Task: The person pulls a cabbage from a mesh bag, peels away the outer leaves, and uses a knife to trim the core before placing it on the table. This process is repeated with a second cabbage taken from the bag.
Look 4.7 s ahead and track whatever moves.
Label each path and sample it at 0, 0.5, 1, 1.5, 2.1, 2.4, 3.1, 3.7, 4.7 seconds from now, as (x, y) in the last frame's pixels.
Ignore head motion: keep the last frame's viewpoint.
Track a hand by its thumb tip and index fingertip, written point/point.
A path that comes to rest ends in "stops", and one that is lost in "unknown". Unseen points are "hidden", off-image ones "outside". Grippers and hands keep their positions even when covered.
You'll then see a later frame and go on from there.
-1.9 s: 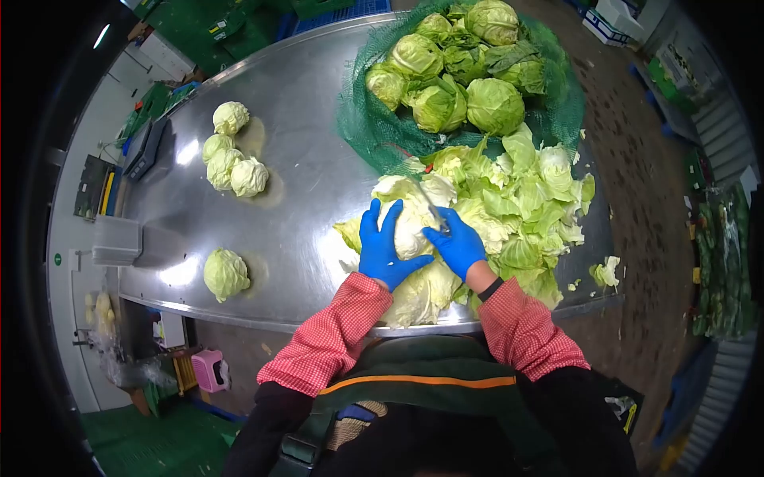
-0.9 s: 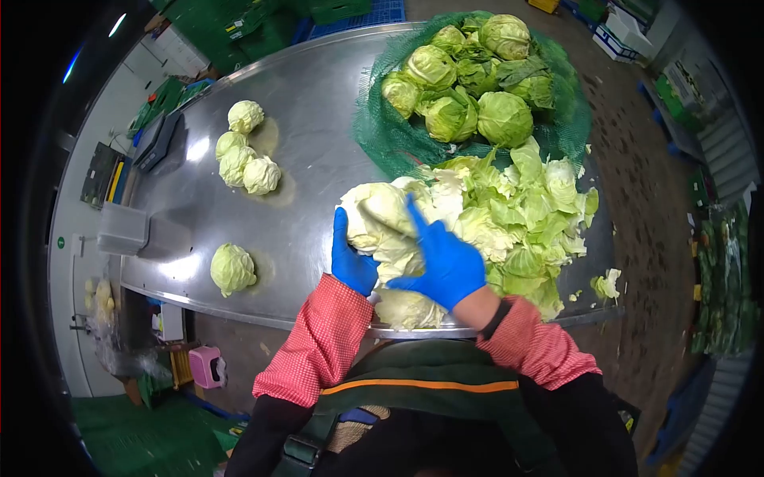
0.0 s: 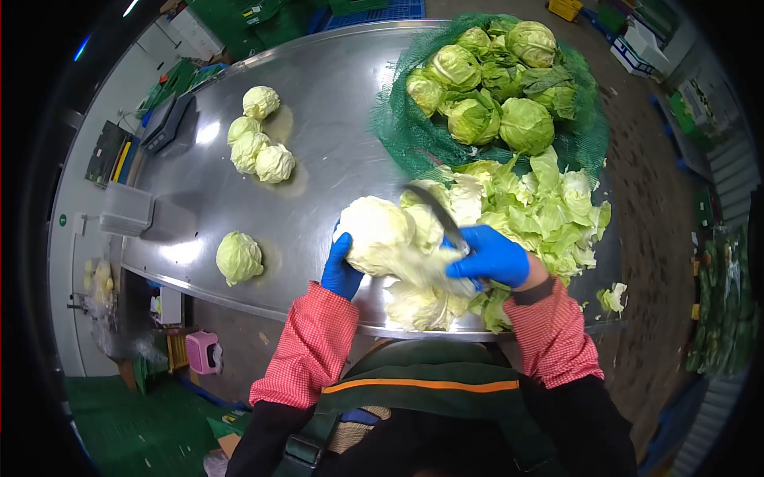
pale cabbage: (375, 235) (320, 217) (190, 243) stops
round green cabbage: (526, 125) (526, 125) (526, 125) (526, 125) (526, 125) (527, 126) (510, 209) (518, 224) (493, 247)
curved knife: (442, 216) (451, 263) (456, 292) (577, 274) (641, 200) (622, 199) (558, 198) (539, 218) (519, 237)
pile of loose cabbage leaves: (530, 224) (530, 224) (560, 236) (612, 219) (571, 190) stops
left hand: (342, 235)/(355, 212) (279, 223)/(310, 215) (503, 204)/(482, 186) (603, 225)/(574, 188) (485, 166)/(476, 171) (509, 126)/(501, 153) (516, 213)/(483, 169) (524, 235)/(497, 181) (499, 245)/(467, 202)
right hand: (446, 267)/(438, 255) (398, 292)/(407, 246) (476, 297)/(467, 272) (590, 282)/(585, 264) (640, 207)/(643, 197) (552, 119)/(555, 124) (555, 220)/(549, 223) (546, 236)/(544, 232) (527, 240)/(527, 237)

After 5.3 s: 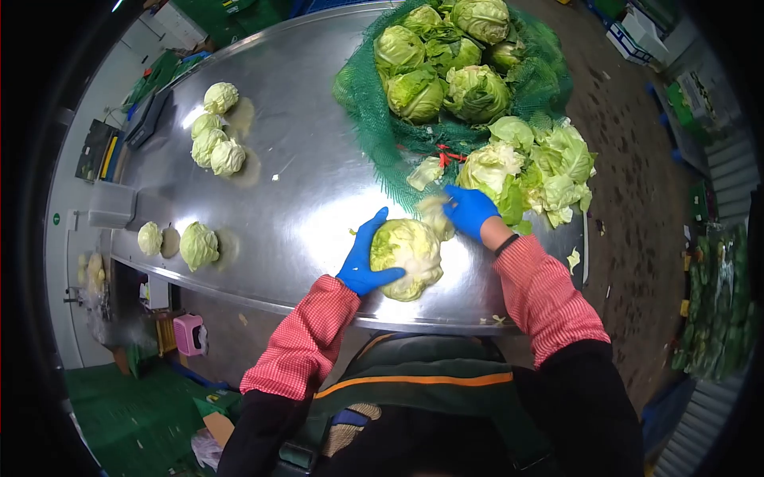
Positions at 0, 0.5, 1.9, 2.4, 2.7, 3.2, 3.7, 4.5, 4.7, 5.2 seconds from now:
round green cabbage: (405, 258) (416, 237) (413, 237) (407, 237) (422, 247) (415, 244) (412, 256) (447, 220) (459, 219) (457, 229)
curved knife: (439, 200) (450, 228) hidden (438, 208) (438, 208) (439, 242) (446, 209) (473, 227) (472, 221) (477, 196)
left hand: (401, 274)/(377, 212) (418, 244)/(392, 194) (414, 248)/(388, 194) (401, 270)/(364, 237) (425, 262)/(414, 199) (417, 260)/(389, 190) (411, 285)/(392, 215) (453, 246)/(430, 177) (468, 244)/(442, 178) (459, 256)/(446, 186)
right hand: (444, 205)/(444, 194) (456, 244)/(456, 234) (430, 215)/(437, 194) (420, 242)/(437, 207) (434, 246)/(441, 206) (461, 266)/(464, 259) (436, 219)/(445, 204) (483, 242)/(486, 238) (487, 249)/(489, 248) (474, 206)/(483, 198)

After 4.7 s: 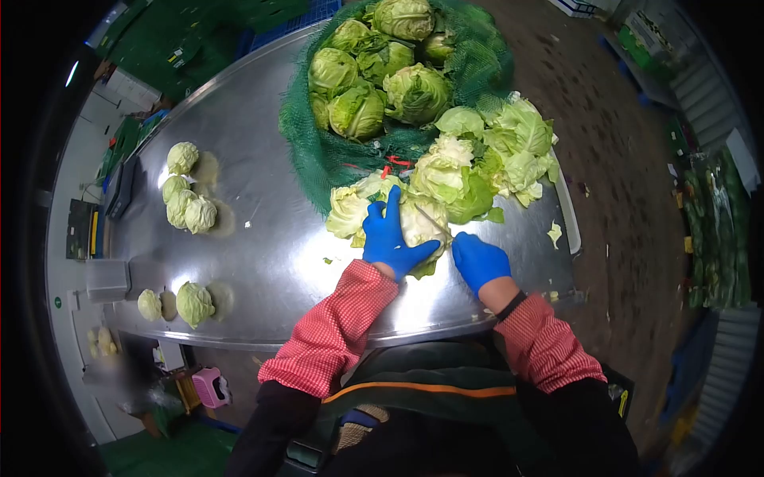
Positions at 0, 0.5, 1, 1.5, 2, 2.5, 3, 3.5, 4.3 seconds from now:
round green cabbage: (419, 227) (421, 236) (406, 240) (409, 231) (413, 212) (428, 200) (410, 231) (396, 220) (418, 249)
curved knife: (436, 223) (435, 198) (430, 208) (428, 200) (426, 212) (440, 172) (451, 175) (468, 198) (441, 192)
left hand: (435, 248)/(393, 190) (428, 262)/(398, 197) (415, 268)/(374, 210) (396, 252)/(378, 192) (428, 232)/(375, 183) (444, 225)/(396, 170) (418, 263)/(371, 209) (415, 243)/(359, 194) (407, 282)/(430, 230)
right hand: (457, 248)/(460, 246) (434, 208)/(443, 198) (418, 241)/(438, 210) (426, 213)/(434, 195) (452, 232)/(451, 224) (457, 191)/(464, 192) (441, 193)/(456, 182) (456, 225)/(463, 220) (433, 214)/(440, 184)

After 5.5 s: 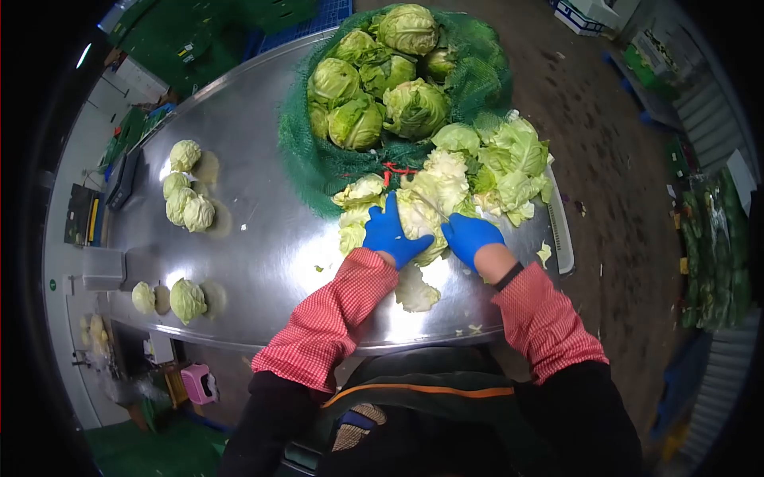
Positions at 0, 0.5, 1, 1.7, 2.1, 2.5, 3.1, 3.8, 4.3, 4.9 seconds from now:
round green cabbage: (418, 222) (417, 254) (410, 239) (409, 234) (397, 250) (355, 235) (350, 238) (372, 257) (367, 272) (348, 262)
curved knife: (431, 205) (438, 181) (445, 221) (445, 224) (431, 186) (408, 198) (355, 227) (449, 170) (370, 222) (429, 178)
left hand: (428, 241)/(389, 194) (420, 269)/(385, 217) (415, 269)/(382, 211) (421, 267)/(383, 212) (405, 273)/(368, 223) (326, 245)/(324, 215) (322, 238)/(332, 217) (332, 256)/(358, 239) (347, 257)/(370, 241) (335, 262)/(371, 249)
right hand: (446, 229)/(455, 229) (436, 202)/(445, 195) (446, 258)/(450, 240) (426, 227)/(438, 202) (427, 211)/(438, 202) (443, 215)/(459, 202) (360, 257)/(375, 223) (441, 203)/(452, 198) (390, 273)/(378, 237) (418, 230)/(423, 195)

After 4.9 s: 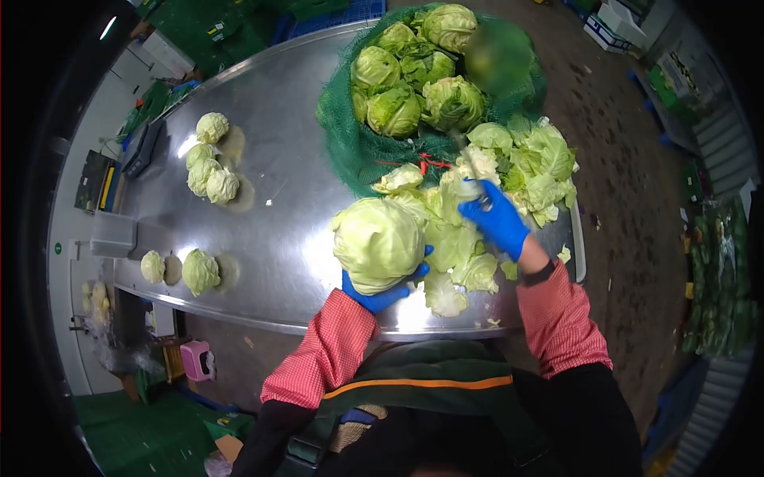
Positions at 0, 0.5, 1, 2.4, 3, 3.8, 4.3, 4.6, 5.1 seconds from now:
round green cabbage: (378, 243) (378, 250) (364, 256) (247, 193) stops
leafy green cabbage: (454, 104) (454, 104) (454, 104) (454, 104) (449, 104) (389, 224) (413, 210) (385, 234) (373, 243)
curved knife: (470, 168) (439, 189) (357, 241) (449, 223) (435, 217) (412, 206) (411, 210) (410, 212) (390, 210)
left hand: (373, 238)/(407, 231) (327, 231)/(371, 215) (340, 233)/(378, 224) (297, 184)/(330, 179) (421, 94)/(447, 106) (396, 229)/(354, 197) (426, 233)/(389, 186) (383, 246)/(354, 205) (379, 258)/(354, 212)
right hand: (456, 216)/(461, 184) (424, 223)/(428, 218) (386, 262)/(381, 226) (463, 233)/(465, 203) (455, 94)/(479, 90) (431, 245)/(429, 220) (438, 229)/(440, 226) (404, 233)/(417, 220) (389, 242)/(399, 217)

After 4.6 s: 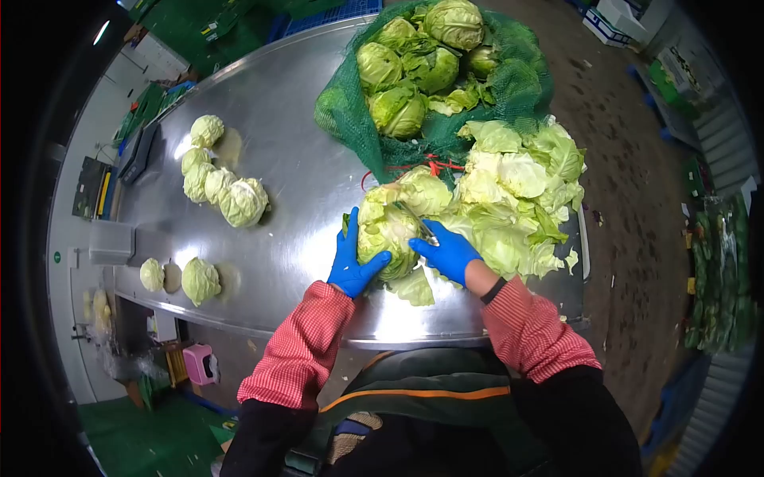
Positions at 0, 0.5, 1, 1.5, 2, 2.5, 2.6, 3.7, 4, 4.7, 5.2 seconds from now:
leafy green cabbage: (390, 242) (379, 252) (383, 254) (385, 247) (385, 252) (375, 243) (379, 240) (380, 264) (373, 247) (403, 237) (386, 257)
curved knife: (417, 219) (396, 218) (434, 237) (400, 232) (364, 204) (392, 233) (395, 237) (438, 213) (443, 208) (456, 195) (444, 209)
left hand: (389, 256)/(357, 213) (385, 268)/(358, 221) (388, 278)/(355, 229) (402, 264)/(347, 222) (393, 280)/(358, 214) (394, 262)/(334, 216) (397, 252)/(340, 210) (377, 250)/(359, 222) (361, 250)/(346, 258) (421, 251)/(378, 206) (391, 293)/(359, 233)
right hand: (411, 242)/(424, 226) (396, 253)/(405, 224) (433, 261)/(440, 245) (420, 251)/(427, 248) (392, 230)/(394, 210) (414, 254)/(418, 245) (420, 263)/(426, 259) (433, 212)/(441, 212) (392, 261)/(414, 229) (449, 219)/(454, 216) (440, 220)/(450, 211)

